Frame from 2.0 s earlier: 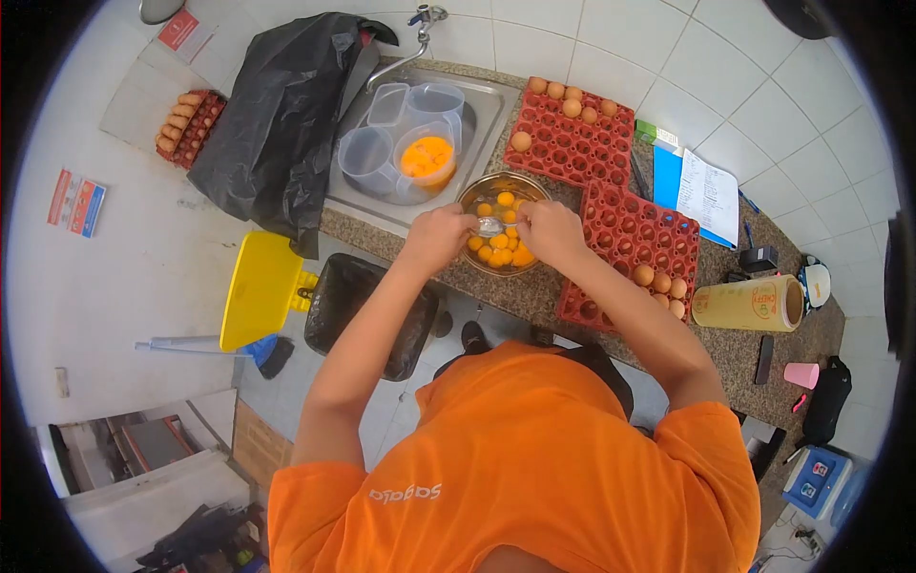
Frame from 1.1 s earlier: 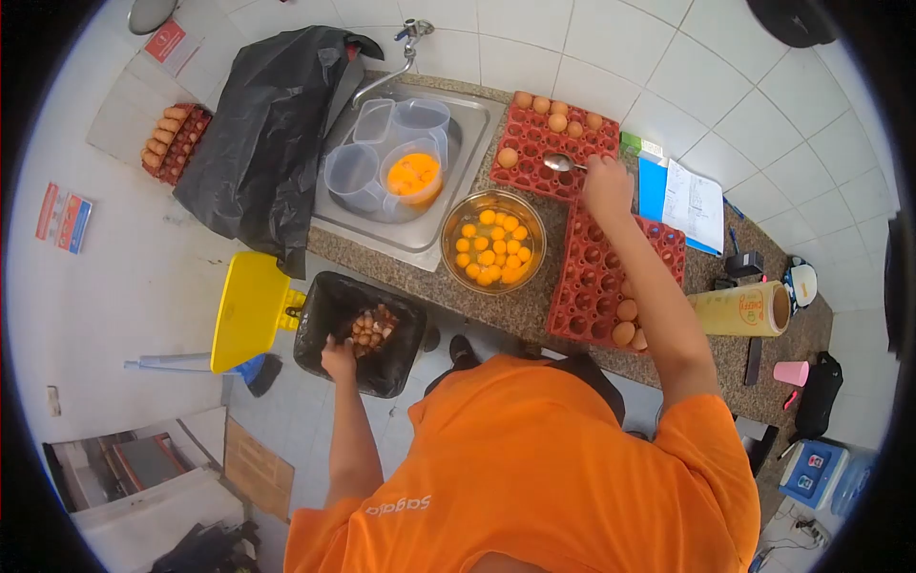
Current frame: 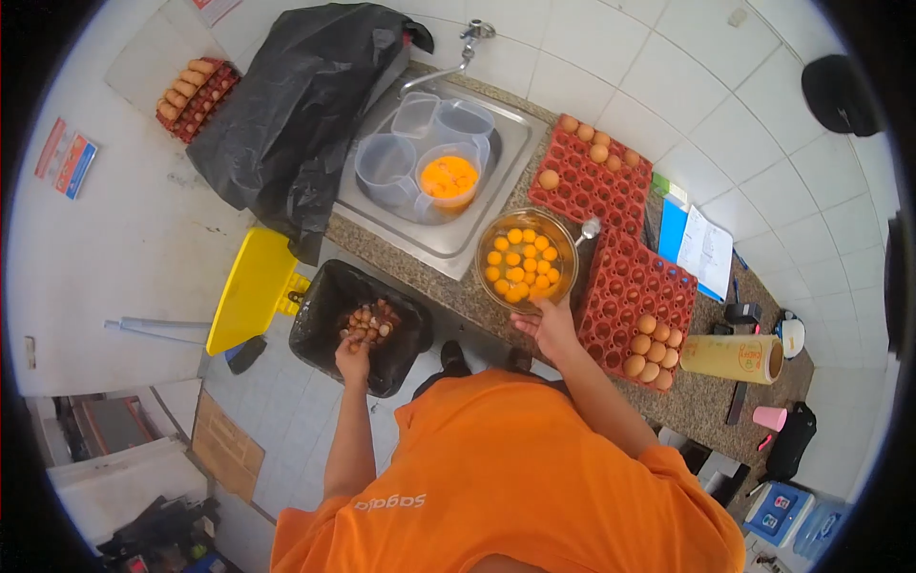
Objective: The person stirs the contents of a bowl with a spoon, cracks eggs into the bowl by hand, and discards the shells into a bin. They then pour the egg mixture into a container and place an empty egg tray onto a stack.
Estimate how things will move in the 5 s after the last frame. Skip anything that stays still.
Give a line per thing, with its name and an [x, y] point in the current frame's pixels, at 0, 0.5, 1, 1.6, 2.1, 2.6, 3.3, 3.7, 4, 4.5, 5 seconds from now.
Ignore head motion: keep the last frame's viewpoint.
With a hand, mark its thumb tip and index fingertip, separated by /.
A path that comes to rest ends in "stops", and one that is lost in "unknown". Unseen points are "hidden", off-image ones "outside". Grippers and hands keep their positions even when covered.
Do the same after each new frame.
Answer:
steel mixing bowl: [527, 259] [491, 194] [426, 137] [402, 119] [367, 127] [428, 134] [515, 270] stops
dark brown egg: hidden [347, 341] hidden hidden [322, 369] [313, 334] [497, 284] [513, 275] [508, 272] [500, 265] [485, 284]
brown egg: [647, 324] [647, 324] [647, 324] [647, 324] hidden hidden hidden hidden [602, 270] [522, 267] [528, 255]
left hand: [367, 340]/[362, 338] [359, 332]/[354, 329] [340, 356]/[336, 354] [334, 380]/[331, 378] [333, 360]/[326, 359] [328, 327]/[319, 322] [510, 279]/[512, 271] [528, 281]/[528, 271] [538, 264]/[544, 265] [519, 273]/[528, 253] [512, 259]/[513, 249]
right hand: [535, 293]/[547, 280] [528, 218]/[526, 198] [465, 121]/[467, 121] [425, 94]/[434, 106] [366, 112]/[369, 92] [472, 149]/[483, 134] [639, 320]/[657, 312] [644, 320]/[654, 312] [599, 283]/[610, 255] [534, 262]/[527, 257] [530, 273]/[542, 242]

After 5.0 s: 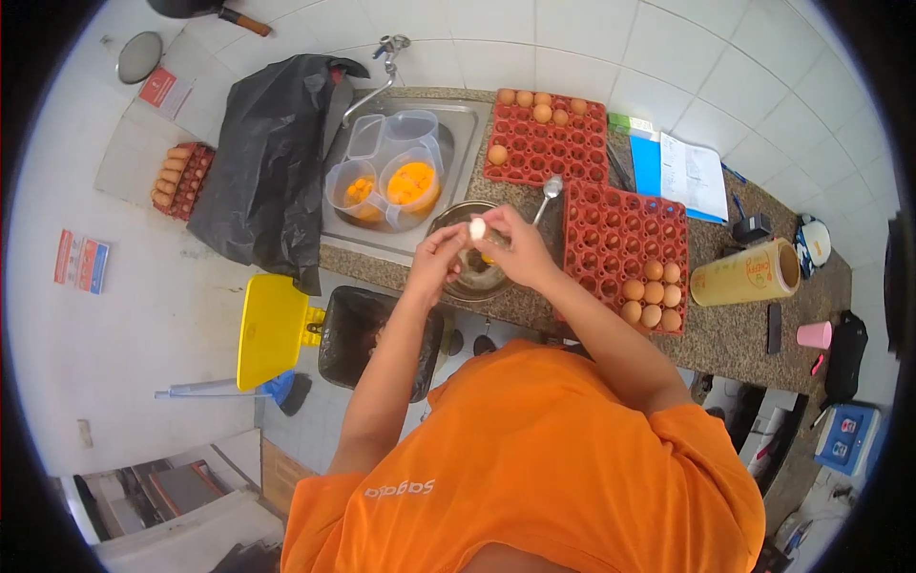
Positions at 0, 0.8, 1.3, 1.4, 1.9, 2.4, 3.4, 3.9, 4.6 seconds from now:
dark brown egg: [445, 269] [427, 303] [449, 263] [454, 254] [445, 258] [388, 330] [461, 253] [448, 247] hidden
brown egg: [633, 289] [549, 261] [483, 241] [480, 244] [472, 249] [389, 308] hidden hidden hidden
brown egg: [653, 269] [653, 269] [653, 269] [653, 269] [653, 269] [653, 269] [478, 237] [476, 242] [475, 233]
left hand: [463, 239]/[467, 230] [411, 286]/[429, 281] [463, 242]/[469, 230] [475, 259]/[469, 223] [461, 258]/[465, 237] [371, 307]/[387, 297] [452, 240]/[462, 224] [472, 253]/[469, 240] [462, 234]/[468, 241]
right hand: [480, 247]/[483, 215] [631, 293]/[638, 277] [484, 255]/[489, 234] [485, 243]/[484, 228] [490, 260]/[483, 234] [592, 250]/[607, 225] [481, 247]/[475, 222] [479, 249]/[475, 237] [489, 247]/[492, 221]

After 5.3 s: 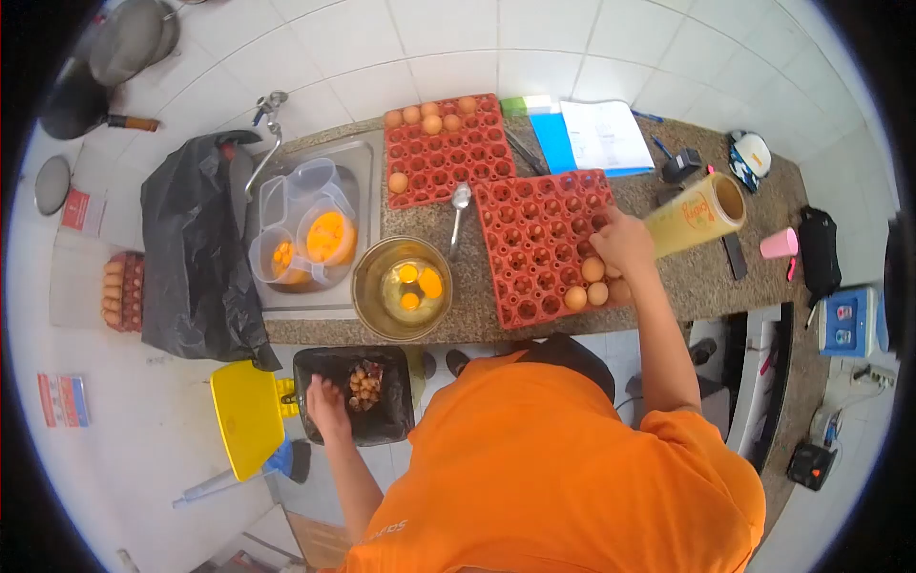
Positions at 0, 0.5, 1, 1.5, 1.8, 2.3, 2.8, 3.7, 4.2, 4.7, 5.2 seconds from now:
dark brown egg: hidden [390, 296] [373, 306] [362, 357] [362, 345] [363, 323] [377, 306] [345, 384] [355, 358] [366, 330] [379, 299]
brown egg: [498, 263] [402, 280] [399, 289] [352, 327] hidden hidden hidden hidden hidden hidden hidden
brown egg: [575, 298] [575, 298] [575, 298] [575, 298] [529, 296] [409, 289] [401, 291] [332, 367] hidden hidden hidden
brown egg: [593, 269] [593, 269] [593, 269] [593, 269] [593, 269] [593, 269] [593, 269] [593, 269] [582, 253] [398, 281] [399, 289]
left hand: [313, 379]/[320, 377] [370, 281]/[389, 267] [385, 304]/[384, 283] [337, 336]/[362, 327] [344, 422]/[340, 426] [324, 316]/[356, 301] [397, 303]/[391, 274] [319, 369]/[330, 351] [336, 358]/[336, 346] [369, 293]/[376, 275] [400, 300]/[391, 278]
right hand: [602, 237]/[611, 216] [401, 290]/[401, 267] [411, 292]/[404, 275] [419, 310]/[411, 277] [571, 304]/[568, 283] [414, 301]/[412, 275] [399, 277]/[400, 277] [483, 290]/[484, 261] [570, 260]/[580, 244] [400, 293]/[400, 270] [404, 294]/[400, 279]

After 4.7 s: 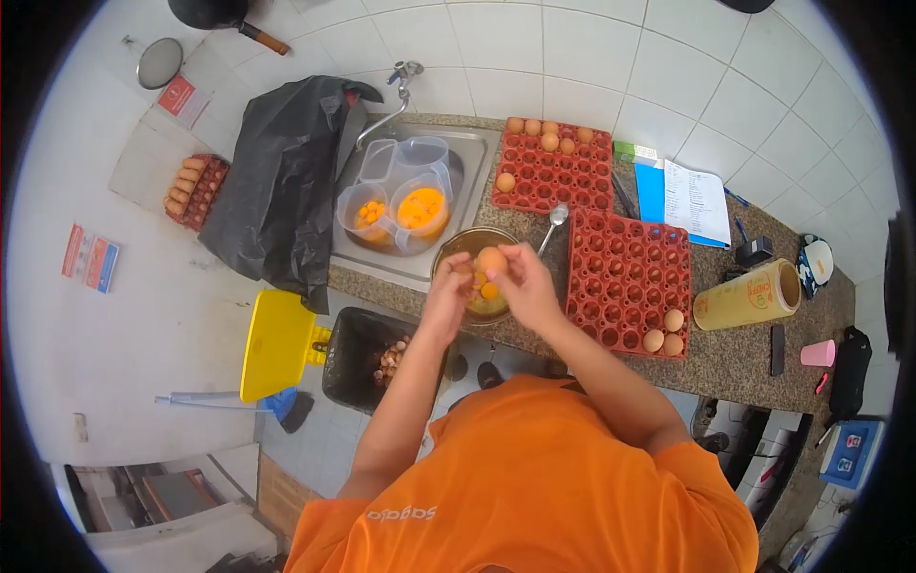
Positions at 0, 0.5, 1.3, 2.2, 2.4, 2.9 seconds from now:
dark brown egg: [439, 300] [462, 276] hidden [483, 278] [467, 276] [456, 273]
brown egg: [491, 262] [484, 273] [420, 316] hidden hidden hidden
brown egg: [674, 319] [674, 319] [674, 319] [508, 263] [495, 271] [485, 271]
left hand: [457, 266]/[467, 254] [482, 283]/[479, 261] [431, 332]/[421, 302] [468, 260]/[487, 253] [487, 279]/[485, 246] [477, 277]/[474, 265]
right hand: [490, 274]/[496, 254] [488, 279]/[488, 265] [544, 295]/[555, 268] [504, 271]/[514, 251] [504, 261]/[503, 252] [494, 282]/[484, 259]

